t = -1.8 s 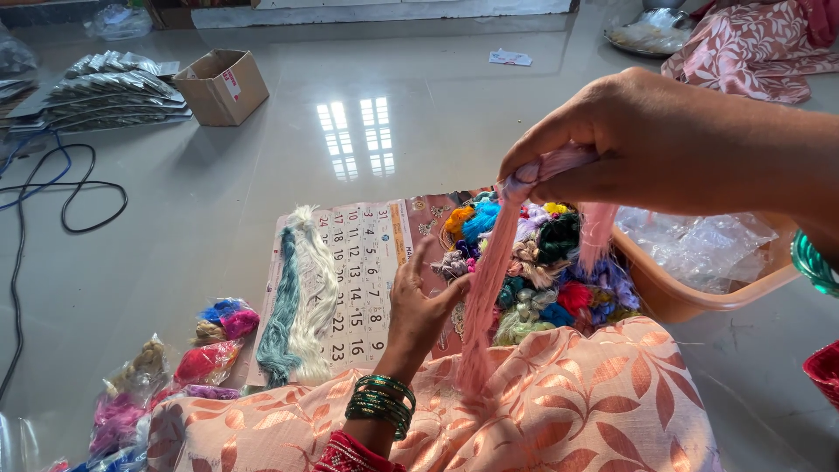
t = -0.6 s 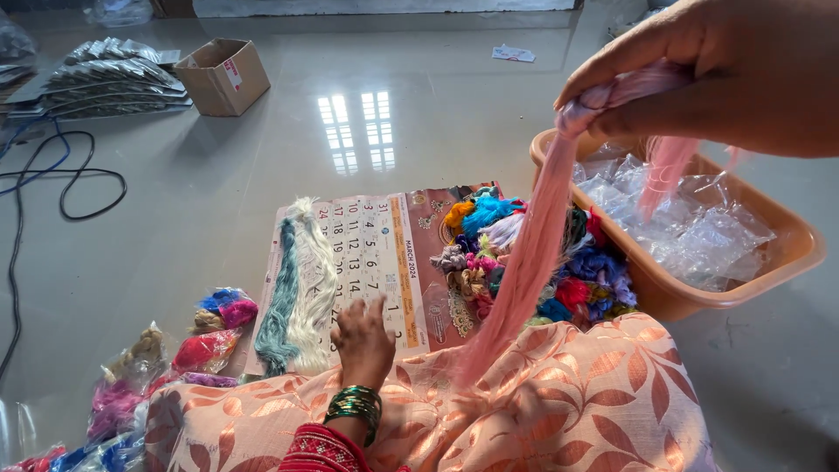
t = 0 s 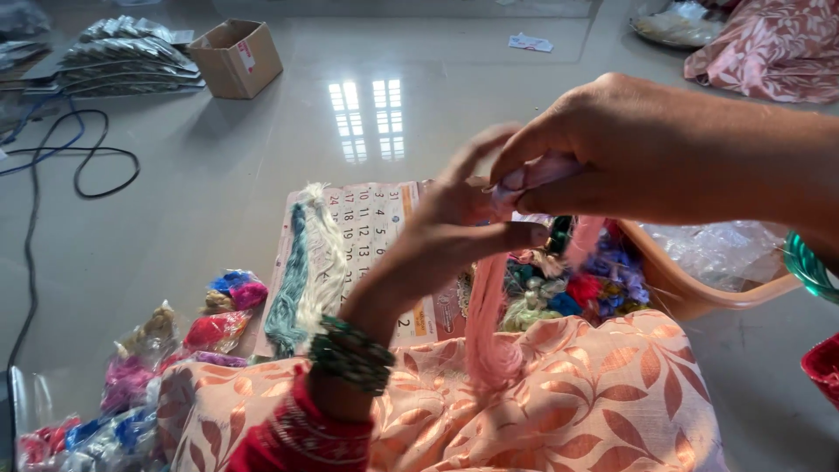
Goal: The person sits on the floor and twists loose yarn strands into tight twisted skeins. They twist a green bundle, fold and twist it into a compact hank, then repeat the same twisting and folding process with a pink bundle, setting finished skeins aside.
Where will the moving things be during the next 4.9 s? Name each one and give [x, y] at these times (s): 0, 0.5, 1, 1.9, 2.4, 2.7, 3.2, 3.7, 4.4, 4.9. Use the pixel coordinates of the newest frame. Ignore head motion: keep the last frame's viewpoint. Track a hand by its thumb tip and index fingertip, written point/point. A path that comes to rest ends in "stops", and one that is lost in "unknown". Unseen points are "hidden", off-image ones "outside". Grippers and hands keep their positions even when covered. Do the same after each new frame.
pink yarn bundle: [503, 201] [549, 191] [519, 208] [525, 221] [568, 188] [538, 246] [526, 224] [355, 274] [402, 270] [398, 271]
left hand: [525, 233]/[514, 140] [418, 326]/[425, 324] [522, 249]/[526, 207] [528, 283]/[527, 204] [426, 339]/[430, 349] [444, 306]/[450, 221] [435, 309]/[449, 327] [339, 267]/[359, 271] [376, 258]/[414, 270] [405, 279]/[414, 277]
right hand: [518, 204]/[499, 181] [570, 197]/[549, 170] [541, 213]/[524, 196] [543, 231]/[533, 214] [596, 203]/[576, 178] [550, 258]/[539, 249] [547, 240]/[513, 219] [473, 322]/[466, 311] [431, 273]/[418, 279] [416, 279]/[407, 286]

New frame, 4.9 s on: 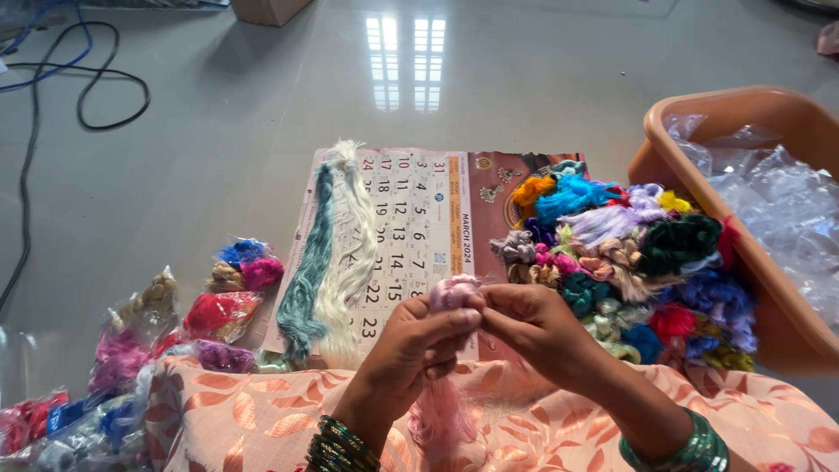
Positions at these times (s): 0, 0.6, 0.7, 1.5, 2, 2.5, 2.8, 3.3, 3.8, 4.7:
pink yarn bundle: [455, 298] [475, 298] [476, 296] [469, 294] [472, 297] [476, 294] [464, 293] [465, 300] [474, 288] [499, 275]
left hand: [466, 314]/[478, 311] [459, 304]/[457, 275] [459, 300]/[455, 269] [446, 286]/[458, 299] [448, 287]/[464, 293] [451, 290]/[466, 308] [445, 288]/[463, 299] [444, 284]/[466, 294] [468, 311]/[471, 301] [448, 315]/[452, 317]
right hand: [478, 311]/[462, 316] [494, 283]/[471, 297] [496, 281]/[471, 292] [489, 284]/[481, 286] [490, 293]/[483, 280] [496, 282]/[489, 268] [470, 301]/[456, 281] [502, 283]/[489, 249] [534, 256]/[515, 241] [617, 242]/[570, 239]

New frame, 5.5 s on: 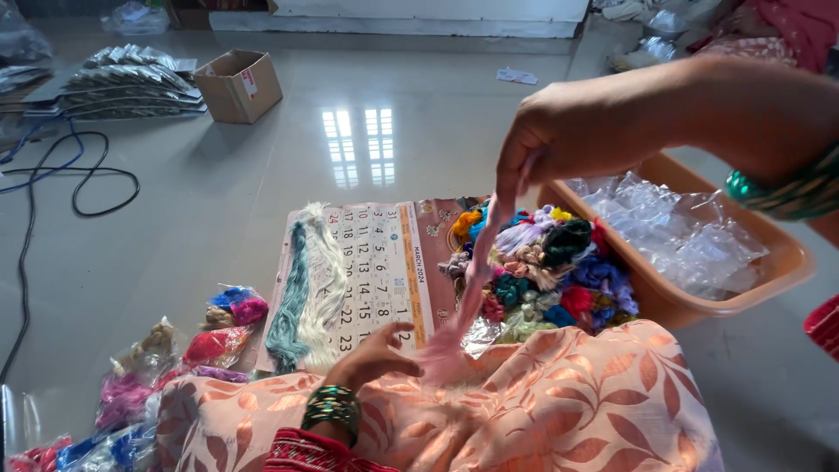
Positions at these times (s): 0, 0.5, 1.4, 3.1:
pink yarn bundle: [484, 245] [480, 282] [471, 260] [517, 269]
left hand: [418, 370]/[411, 327] [388, 325]/[382, 268] [446, 360]/[422, 341] [481, 356]/[462, 280]
right hand: [515, 205]/[491, 215] [518, 200]/[490, 224] [514, 185]/[495, 195] [549, 175]/[532, 199]

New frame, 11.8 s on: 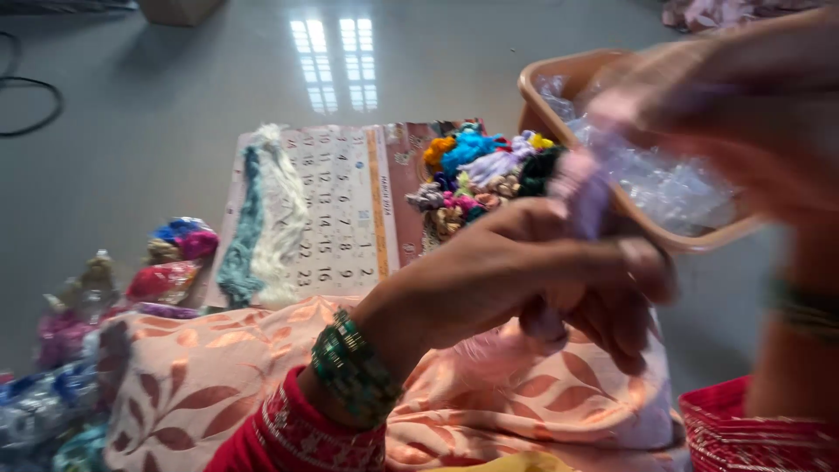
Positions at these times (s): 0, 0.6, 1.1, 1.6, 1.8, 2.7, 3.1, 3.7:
pink yarn bundle: [581, 210] [166, 356] [166, 415] [171, 416] [134, 430] outside [151, 413] [246, 349]
left hand: [619, 257]/[635, 277] [66, 332]/[100, 317] [54, 420]/[87, 398] [2, 423]/[49, 396] outside outside outside/[13, 359] [87, 312]/[147, 275]
right hand: [595, 113]/[551, 64] [379, 315]/[375, 327] [348, 322]/[331, 311] [321, 360]/[313, 347] [371, 316]/[359, 311] [370, 312]/[369, 300] [312, 365]/[291, 346] [318, 365]/[304, 347]

